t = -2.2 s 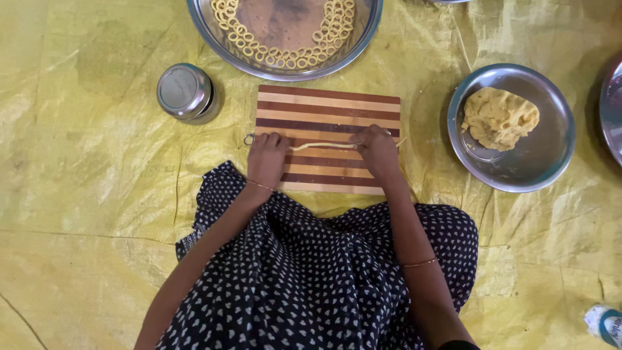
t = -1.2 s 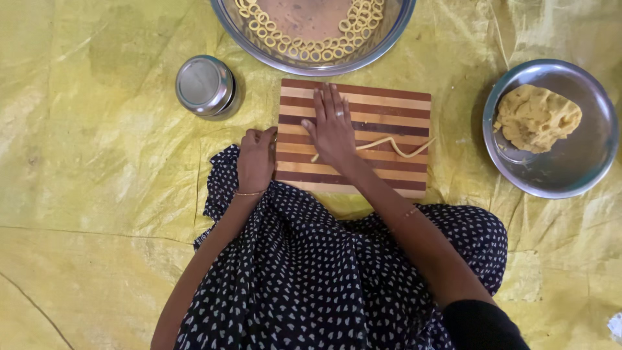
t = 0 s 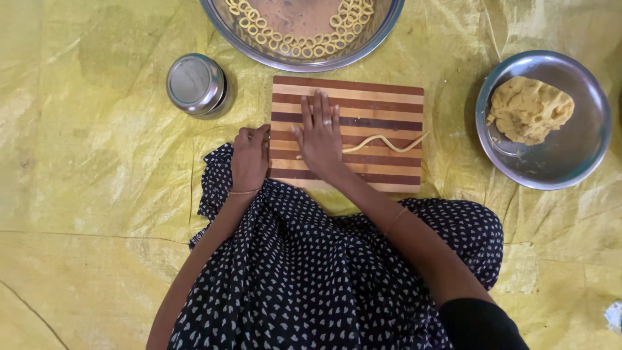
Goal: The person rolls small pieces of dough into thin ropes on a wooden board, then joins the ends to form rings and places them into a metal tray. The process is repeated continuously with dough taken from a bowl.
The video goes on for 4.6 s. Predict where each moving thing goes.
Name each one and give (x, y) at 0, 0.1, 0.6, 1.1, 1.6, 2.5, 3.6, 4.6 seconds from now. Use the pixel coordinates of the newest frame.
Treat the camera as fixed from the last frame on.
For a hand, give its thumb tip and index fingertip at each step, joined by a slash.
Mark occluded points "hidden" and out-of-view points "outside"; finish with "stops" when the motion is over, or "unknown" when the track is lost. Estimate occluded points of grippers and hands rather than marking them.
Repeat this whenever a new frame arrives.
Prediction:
thin yellow dough rope: (362, 145) (360, 143) (358, 146) (356, 144) (354, 149) (360, 152) (354, 147) (354, 156)
right hand: (293, 126)/(306, 97) (292, 110)/(307, 82) (280, 132)/(292, 100) (274, 109)/(286, 81) (272, 150)/(283, 118) (303, 134)/(314, 102) (286, 104)/(302, 75) (274, 143)/(283, 111)

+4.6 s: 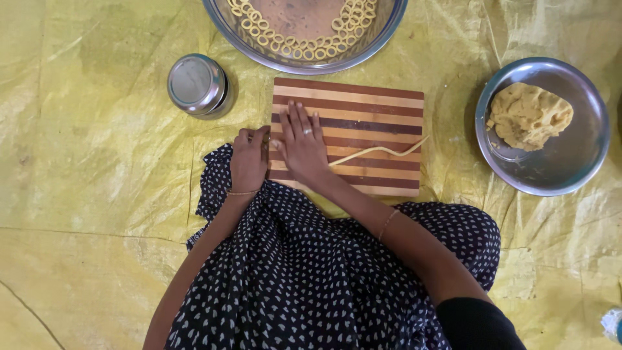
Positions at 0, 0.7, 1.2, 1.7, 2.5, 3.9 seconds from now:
thin yellow dough rope: (354, 156) (352, 156) (352, 153) (359, 157) (353, 152) (367, 156)
left hand: (266, 143)/(267, 127) (267, 143)/(267, 129) (265, 144)/(266, 128) (265, 139)/(268, 115) (316, 146)/(327, 150) (323, 143)/(323, 139)
right hand: (274, 141)/(284, 110) (272, 136)/(283, 105) (267, 114)/(278, 81) (311, 169)/(312, 161) (350, 143)/(346, 137) (339, 155)/(336, 142)

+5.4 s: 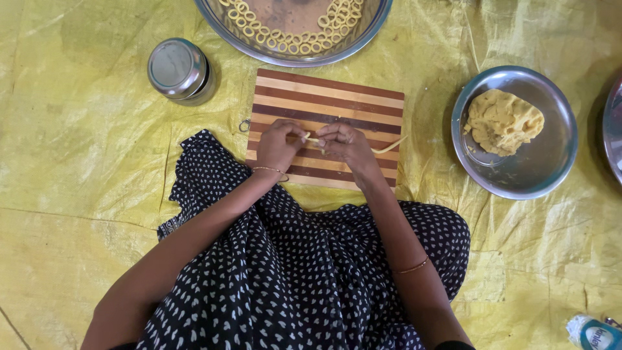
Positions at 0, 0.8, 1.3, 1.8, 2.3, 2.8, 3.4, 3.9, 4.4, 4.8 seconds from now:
small yellow dough ring: hidden (292, 119) (294, 122) (295, 123) (293, 123) (294, 127) (293, 124) (293, 127) (294, 122) (306, 133)
left hand: (303, 140)/(302, 137) (293, 125)/(291, 120) (291, 124)/(294, 118) (290, 122)/(293, 119) (291, 122)/(293, 122) (292, 122)/(293, 126) (294, 127)/(293, 122) (291, 122)/(294, 125) (295, 128)/(294, 123) (301, 136)/(305, 136)
right hand: (320, 143)/(319, 133) (306, 150)/(300, 141) (307, 148)/(303, 141) (308, 147)/(304, 141) (309, 147)/(305, 142) (308, 147)/(304, 141) (309, 148)/(305, 142) (308, 148)/(305, 142) (309, 147)/(305, 142) (314, 146)/(306, 136)

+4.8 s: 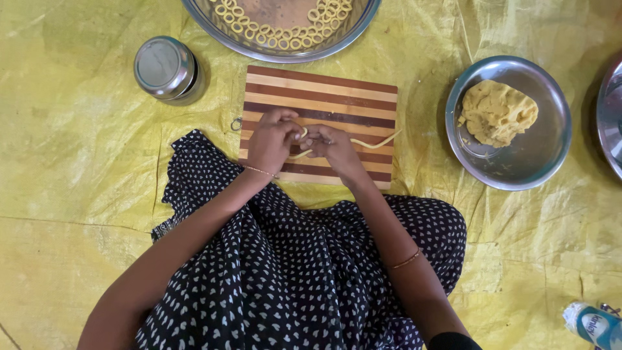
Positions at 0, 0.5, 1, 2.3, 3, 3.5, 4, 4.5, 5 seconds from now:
thin yellow dough rope: (352, 141) (352, 141) (352, 141) (333, 138) (340, 146) (339, 150) stops
small yellow dough ring: (301, 131) (301, 134) (304, 137) (315, 28) hidden hidden hidden hidden hidden
left hand: (297, 134)/(300, 134) (292, 138)/(300, 136) (299, 140)/(297, 134) (282, 146)/(280, 136) (286, 159)/(295, 150) (284, 152)/(287, 144) (283, 135)/(280, 114) (326, 136)/(308, 97) (334, 126)/(321, 85)
right hand: (309, 144)/(301, 134) (309, 146)/(302, 131) (311, 142)/(304, 133) (319, 28)/(313, 19) (364, 128)/(372, 122) (376, 154)/(372, 146) (382, 139)/(378, 130) (386, 134)/(387, 128) (383, 135)/(385, 129)

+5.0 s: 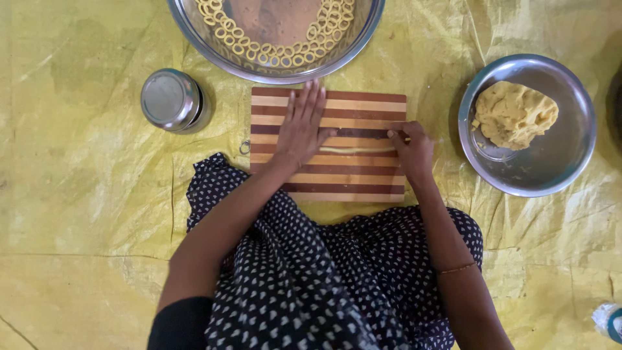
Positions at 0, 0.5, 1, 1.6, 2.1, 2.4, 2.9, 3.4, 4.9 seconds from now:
thin yellow dough rope: (342, 151) (344, 170) (343, 156) (339, 151) (338, 154) (339, 167) (335, 168) (334, 177) (344, 167)
left hand: (339, 129)/(323, 88) (336, 164)/(324, 123) (332, 165)/(327, 120) (349, 128)/(333, 83) (347, 128)/(329, 86) (345, 158)/(336, 114) (307, 126)/(279, 90) (308, 155)/(286, 118) (340, 153)/(323, 114)

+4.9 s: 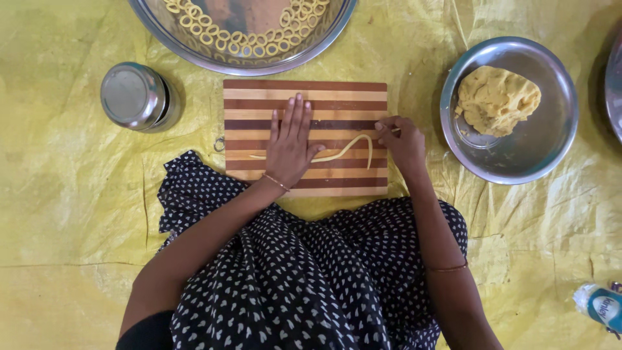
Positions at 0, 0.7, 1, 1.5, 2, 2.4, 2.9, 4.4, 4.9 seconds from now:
thin yellow dough rope: (330, 158) (329, 159) (328, 160) (333, 162) (337, 157) (332, 160) (341, 155) (357, 150) (348, 157)
left hand: (326, 145)/(306, 103) (328, 136)/(316, 90) (325, 163)/(320, 116) (284, 119)/(284, 111) (290, 150)/(296, 146) (299, 160)/(304, 157) (295, 148)/(296, 144) (285, 136)/(286, 135) (280, 131)/(283, 128)
right hand: (379, 126)/(382, 125) (375, 128)/(377, 125) (376, 126)/(377, 123) (299, 169)/(299, 157) (311, 163)/(311, 156) (325, 150)/(324, 144) (312, 162)/(309, 153) (302, 166)/(299, 163) (297, 183)/(287, 174)

